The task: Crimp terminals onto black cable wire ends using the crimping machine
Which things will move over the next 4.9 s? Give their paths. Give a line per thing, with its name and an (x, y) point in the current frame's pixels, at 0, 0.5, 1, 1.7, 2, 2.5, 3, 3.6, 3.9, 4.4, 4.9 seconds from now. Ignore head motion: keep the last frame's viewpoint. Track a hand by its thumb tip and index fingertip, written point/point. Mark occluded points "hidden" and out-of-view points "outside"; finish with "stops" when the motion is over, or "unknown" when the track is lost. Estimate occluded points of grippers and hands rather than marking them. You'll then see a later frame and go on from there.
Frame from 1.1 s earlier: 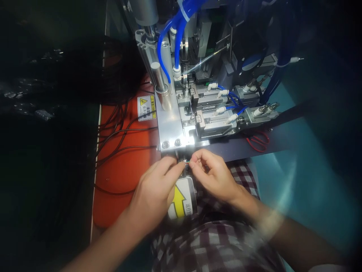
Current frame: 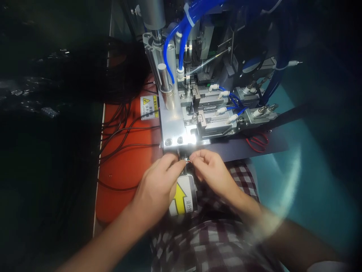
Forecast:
black cable with stripped wire ends: (111, 188) (109, 190) (109, 191) (111, 191) (110, 194) (110, 193) (100, 206) (96, 207) (95, 205) (94, 197) (106, 169)
left hand: (173, 170)/(186, 164) (175, 169)/(187, 164) (174, 169)/(186, 164) (177, 170)/(186, 164) (175, 169)/(184, 163) (175, 170)/(182, 163) (165, 173)/(178, 167) (140, 188)/(160, 168) (139, 191)/(158, 168) (138, 190)/(157, 168) (135, 150)/(153, 142)
right hand: (190, 158)/(192, 163) (185, 155)/(188, 161) (189, 155)/(199, 166) (196, 152)/(195, 162) (188, 157)/(191, 166) (188, 156)/(191, 165) (189, 158)/(194, 171) (189, 160)/(195, 169) (188, 161)/(195, 168) (211, 168)/(215, 176) (220, 196)/(224, 206)

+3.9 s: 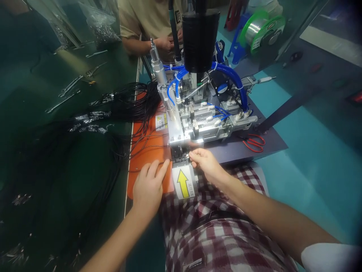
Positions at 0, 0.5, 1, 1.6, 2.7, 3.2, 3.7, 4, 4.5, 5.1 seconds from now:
black cable with stripped wire ends: (134, 172) (131, 171) (138, 157) stops
black cable with stripped wire ends: hidden hidden hidden (108, 168) (129, 185) (137, 170) stops
left hand: (155, 176)/(167, 161) (154, 175)/(167, 161) (153, 149)/(164, 144) (101, 193)/(97, 198) (173, 179)/(176, 185) (184, 161)/(186, 158) (181, 160)/(183, 159) (183, 162)/(183, 164) (183, 161)/(182, 166) (185, 162)/(184, 164)
right hand: (186, 153)/(192, 159) (205, 160)/(210, 168) (214, 181)/(220, 192) (197, 219)/(209, 228) (187, 169)/(190, 174) (190, 157)/(191, 163) (182, 162)/(184, 167) (185, 166)/(186, 172) (186, 161)/(186, 163) (185, 162)/(188, 167)

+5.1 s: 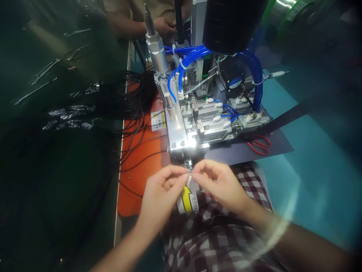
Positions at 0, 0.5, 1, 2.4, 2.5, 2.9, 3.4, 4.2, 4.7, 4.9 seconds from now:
left hand: (191, 176)/(189, 175) (192, 177)/(191, 180) (196, 185)/(195, 187) (197, 187)/(195, 192) (194, 183)/(193, 189) (193, 178)/(191, 183) (188, 172)/(186, 177) stops
right hand: (191, 175)/(194, 179) (195, 173)/(196, 176) (198, 179)/(201, 184) (194, 179)/(200, 185) (194, 175)/(197, 181) (193, 174)/(193, 178) (191, 171)/(193, 178) (187, 173)/(191, 176) (189, 170)/(193, 178) (191, 169)/(194, 177)

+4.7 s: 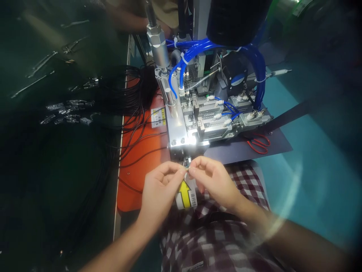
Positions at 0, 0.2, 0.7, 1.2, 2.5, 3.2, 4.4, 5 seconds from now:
left hand: (186, 169)/(185, 176) (188, 169)/(186, 176) (186, 173)/(192, 170) (180, 167)/(189, 161) stops
right hand: (189, 167)/(192, 175) (190, 166)/(193, 174) (195, 162)/(200, 171) (191, 155)/(196, 163) (194, 157)/(195, 164) stops

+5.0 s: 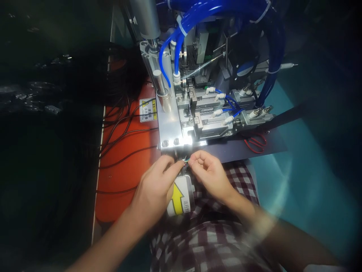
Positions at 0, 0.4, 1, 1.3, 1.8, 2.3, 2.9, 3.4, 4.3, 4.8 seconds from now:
right hand: (188, 161)/(192, 166) (187, 159)/(190, 165) (186, 158)/(191, 165) (186, 158)/(192, 166) (186, 158)/(192, 166) (188, 160)/(192, 167) (187, 158)/(194, 166) (184, 168)/(187, 173) (188, 162)/(193, 166) (185, 156)/(187, 161)

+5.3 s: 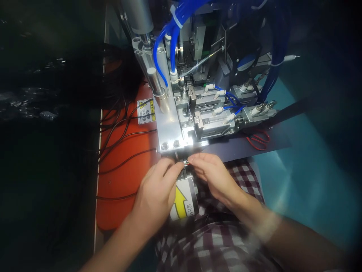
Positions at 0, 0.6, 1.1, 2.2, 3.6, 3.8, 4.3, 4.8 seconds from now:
right hand: (187, 159)/(192, 166) (189, 161)/(192, 165) (189, 163)/(192, 166) (194, 166)/(193, 166) (189, 164)/(193, 169) (190, 164)/(192, 170) (194, 165)/(194, 168) (195, 166)/(193, 167)

